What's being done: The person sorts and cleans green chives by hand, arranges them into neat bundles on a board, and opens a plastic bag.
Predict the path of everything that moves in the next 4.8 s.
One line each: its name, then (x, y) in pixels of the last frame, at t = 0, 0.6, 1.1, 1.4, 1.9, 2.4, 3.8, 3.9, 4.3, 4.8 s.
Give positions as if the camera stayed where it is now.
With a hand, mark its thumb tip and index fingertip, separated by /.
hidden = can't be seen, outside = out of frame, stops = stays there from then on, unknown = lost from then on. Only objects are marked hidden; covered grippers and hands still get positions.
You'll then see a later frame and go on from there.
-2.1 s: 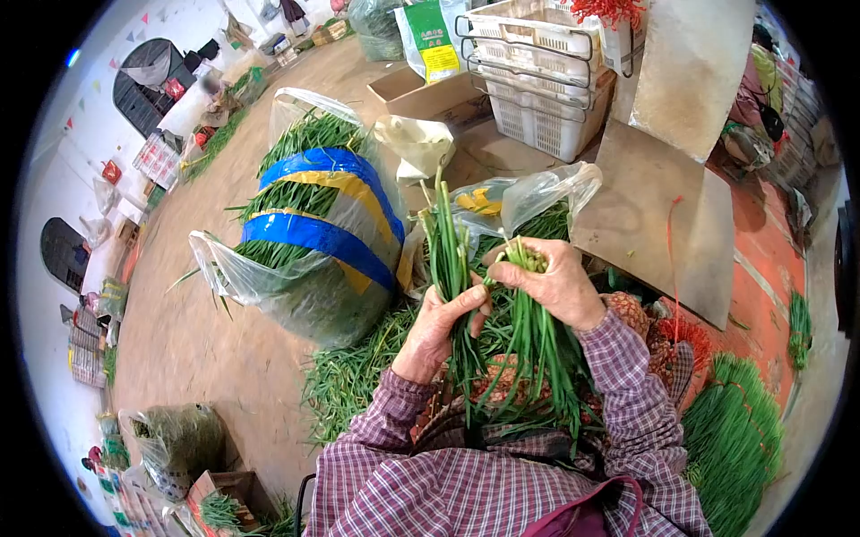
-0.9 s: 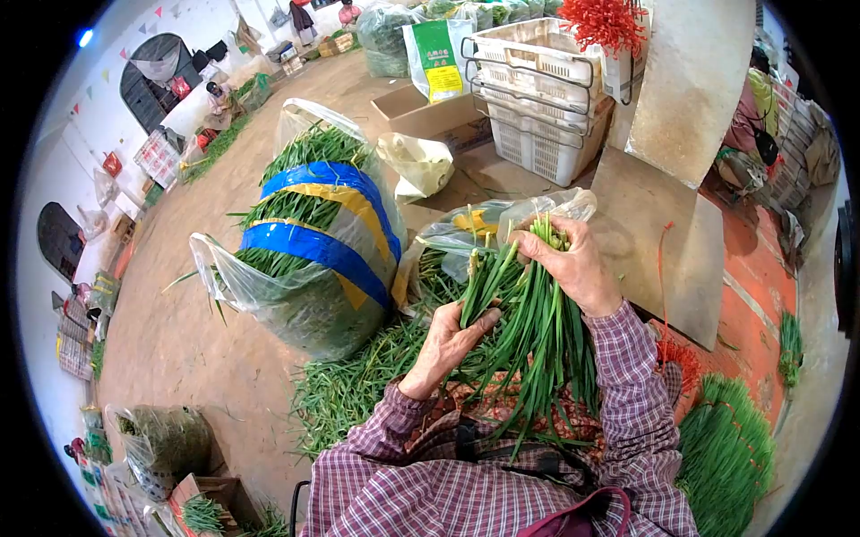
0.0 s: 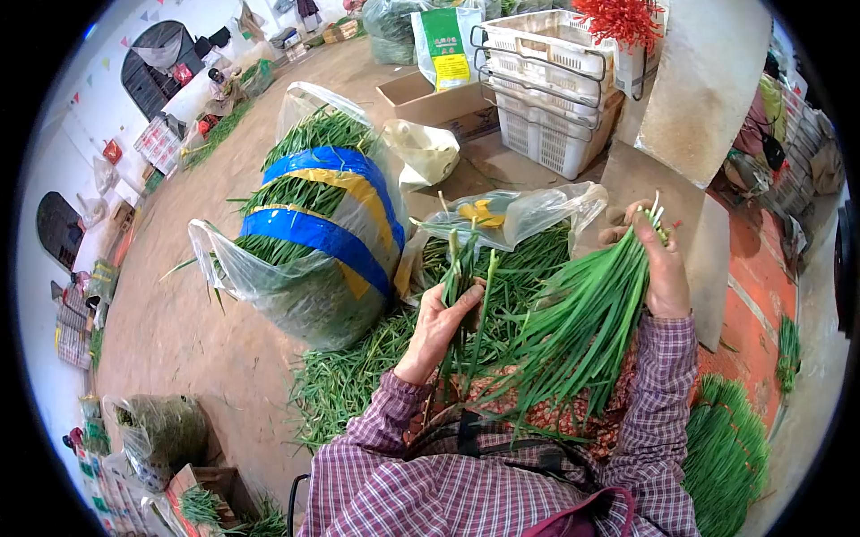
bundle of cleaned green chives: (598, 302) (542, 338) (551, 334) (561, 327) (532, 341) (566, 300) (567, 292) (574, 290) (546, 349) (540, 366)
small handful of green chives: (460, 285) (493, 280) (483, 293) (467, 293) (482, 298) (432, 288) hidden hidden hidden hidden
left hand: (478, 289)/(485, 287) (510, 301)/(494, 265) (496, 292)/(492, 272) (484, 290)/(475, 269) (502, 297)/(492, 280) (436, 272)/(430, 270) (445, 309)/(441, 292) (426, 286)/(420, 259) (568, 297)/(556, 241) (559, 332)/(555, 289)
right hand: (638, 216)/(621, 216) (497, 266)/(520, 255) (515, 267)/(528, 260) (537, 247)/(546, 241) (494, 264)/(509, 256) (601, 221)/(588, 220) (564, 205)/(569, 203) (560, 210)/(568, 210) (527, 262)/(525, 253) (525, 277)/(533, 264)

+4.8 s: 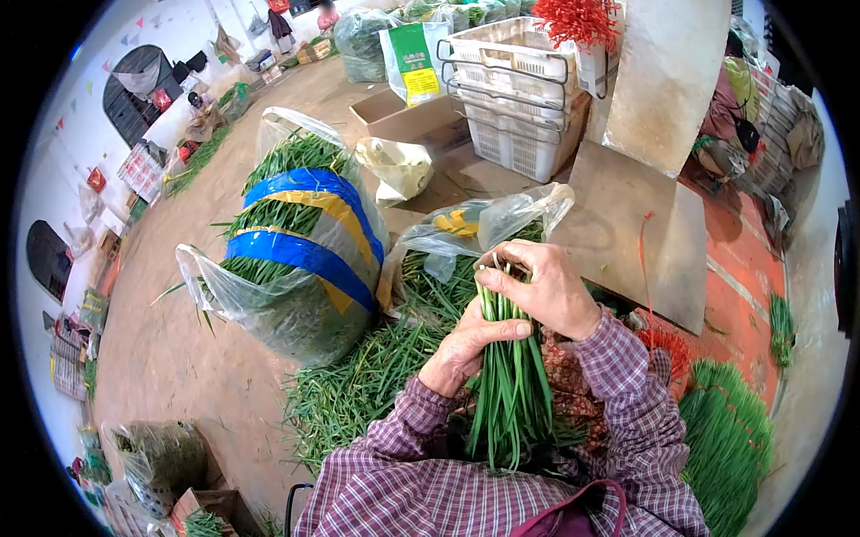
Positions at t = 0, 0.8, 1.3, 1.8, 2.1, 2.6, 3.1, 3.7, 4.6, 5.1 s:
bundle of cleaned green chives: (511, 360) (502, 367) (499, 385) (438, 308) (402, 270) (429, 263) (442, 266) stops
left hand: (525, 326)/(521, 286) (527, 338)/(531, 300) (491, 339)/(510, 311) (383, 235)/(391, 219) (316, 201)/(322, 195) (365, 182)/(370, 182) (364, 186)/(370, 185) (373, 191)/(378, 190) (370, 200)/(377, 201) (407, 192)/(404, 193)
right hand: (486, 276)/(495, 263) (511, 220)/(514, 229) (470, 318)/(463, 306) (454, 336)/(443, 256) (546, 313)/(535, 304) (532, 302)/(535, 296) (506, 338)/(506, 314) (496, 339)/(493, 317) (485, 328)/(484, 318) (467, 415)/(480, 402)

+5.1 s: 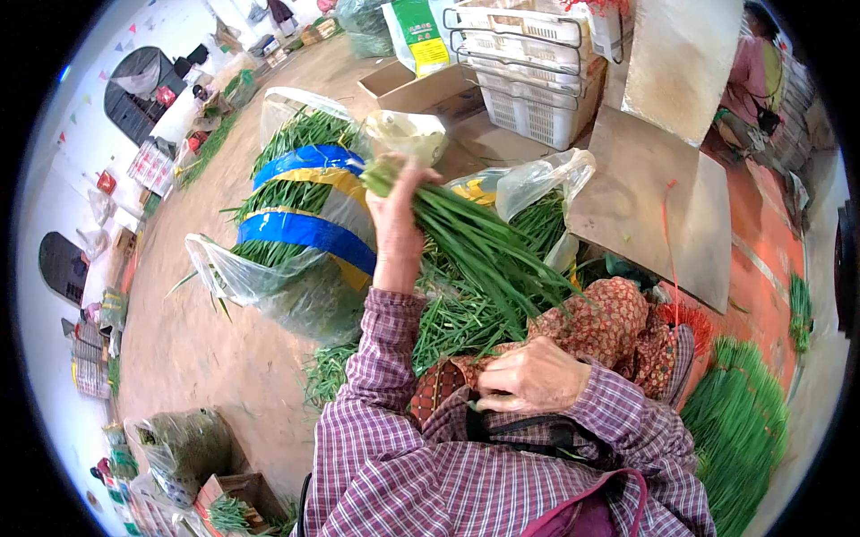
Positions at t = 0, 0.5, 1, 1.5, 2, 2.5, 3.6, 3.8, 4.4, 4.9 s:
bundle of cleaned green chives: (464, 239) (549, 310) (561, 338) (564, 335) (571, 336) (569, 335) (561, 330) (561, 330) (565, 335) (555, 319)
left hand: (415, 161)/(412, 162) (630, 385)/(638, 368) (621, 422)/(632, 407) (622, 424)/(631, 409) (627, 420)/(632, 410) (623, 423)/(624, 414) (621, 423)/(644, 411) (620, 415)/(637, 402) (608, 421)/(617, 412) (616, 349)/(614, 340)
right hand: (486, 398)/(499, 384) (614, 400)/(612, 385) (593, 303)/(588, 293) (579, 300)/(584, 284) (643, 289)/(635, 292) (687, 295)/(677, 291) (584, 359)/(597, 350) (590, 358)/(599, 351) (608, 356)/(610, 353) (666, 339)/(665, 258)

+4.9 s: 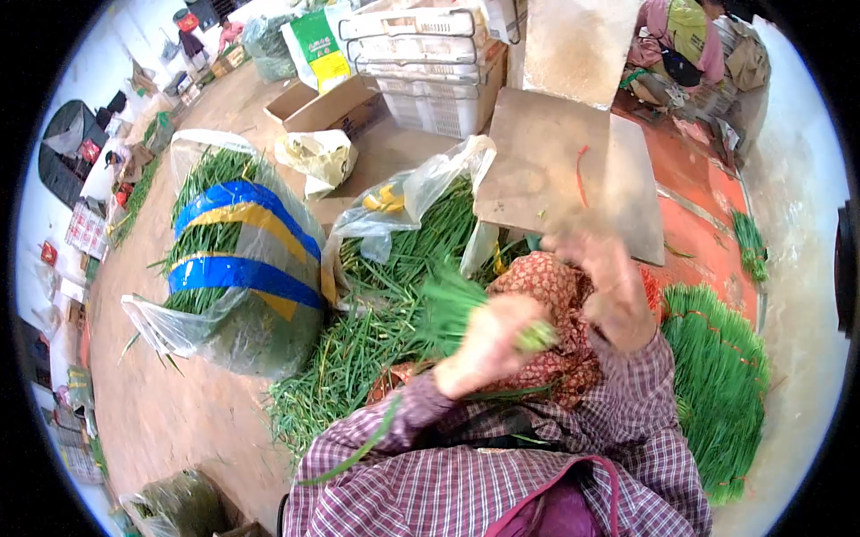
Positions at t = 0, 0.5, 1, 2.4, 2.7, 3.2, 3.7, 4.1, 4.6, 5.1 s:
bundle of cleaned green chives: (470, 311) (572, 202) (606, 171) hidden hidden hidden hidden hidden (618, 195) (618, 195)
clear plastic bag of chives: (410, 222) (410, 222) (410, 222) (409, 116) (431, 104) (446, 95) (448, 95) (453, 101) (452, 123) (426, 171)
thick bunch of pale-stemmed chives: hidden hidden hidden hidden hidden hidden hidden hidden (428, 183) (378, 254)
left hand: (542, 328)/(538, 320) (565, 182)/(536, 150) (438, 218)/(463, 229) (444, 178)/(448, 178) (421, 178)/(415, 169) (417, 194)/(406, 182) (416, 197)/(406, 187) (415, 197)/(407, 184) (418, 191)/(413, 173) (381, 284)/(381, 262)
right hand: (579, 312)/(567, 227) (550, 223)/(572, 151) (617, 194)/(615, 156) (450, 44)/(445, 44) (475, 50)/(475, 42) (492, 57)/(490, 51) (493, 62)/(489, 56) (486, 66)/(480, 62) (463, 63)/(460, 60) (470, 122)/(470, 138)

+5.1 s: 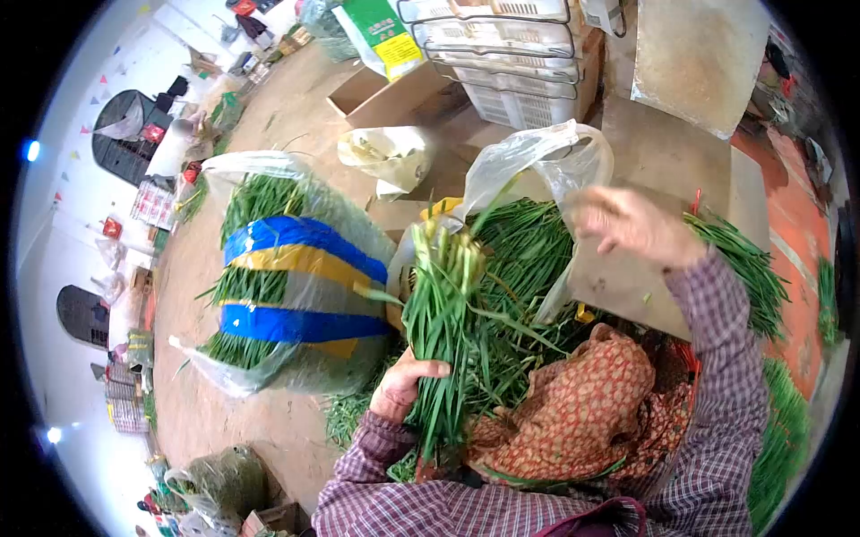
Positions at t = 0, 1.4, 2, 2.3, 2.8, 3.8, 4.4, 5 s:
thick bunch of pale-stemmed chives: (443, 329) (487, 340) (489, 376) (464, 370) (472, 359) (452, 352) (449, 353) (461, 366)
left hand: (441, 372)/(446, 333) (490, 390)/(474, 351) (452, 402)/(445, 365) (431, 391)/(423, 355) (425, 387)/(430, 348) (445, 395)/(427, 361) (451, 403)/(442, 367) (473, 425)/(473, 391)
right hand: (581, 215)/(572, 199) (590, 348)/(602, 337) (582, 326)/(561, 320) (660, 330)/(665, 329) (490, 426)/(521, 416) (534, 354)/(550, 346) stops

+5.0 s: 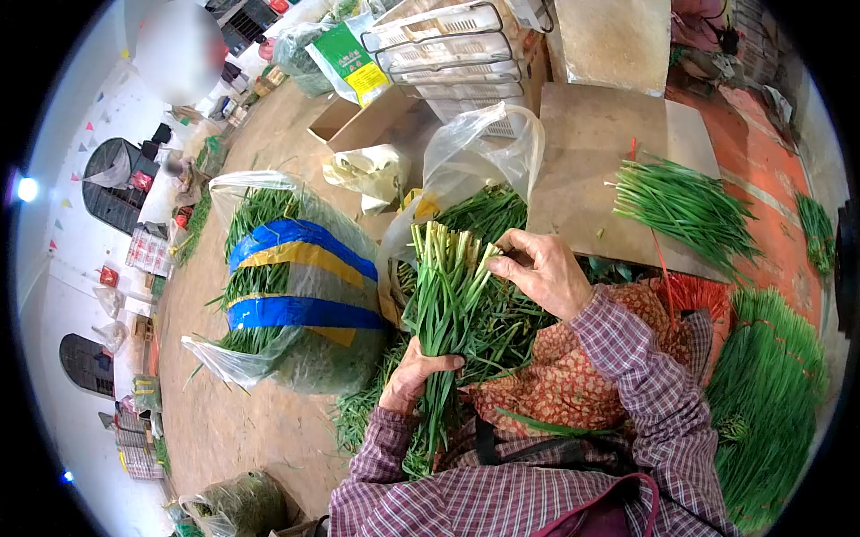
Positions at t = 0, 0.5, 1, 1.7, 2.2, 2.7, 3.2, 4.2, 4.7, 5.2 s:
thick bunch of pale-stemmed chives: (443, 309) (435, 320) (428, 323) (432, 320) (433, 322) (435, 326) (432, 328) (462, 331) (446, 319) (520, 257)
left hand: (462, 362)/(459, 333) (443, 373)/(467, 349) (434, 379)/(467, 345) (447, 375)/(470, 356) (437, 381)/(473, 339) (437, 388)/(477, 346) (431, 388)/(478, 354) (451, 399)/(489, 372) (458, 364)/(477, 344) (560, 334)/(513, 266)
right hand: (493, 263)/(502, 263) (468, 301)/(482, 231) (533, 248)/(540, 240) (456, 293)/(463, 280) (489, 247)/(491, 232) (524, 181)/(517, 179) (542, 221)/(534, 201) (473, 257)/(477, 258) (604, 171)/(588, 163) (505, 269)/(512, 230)

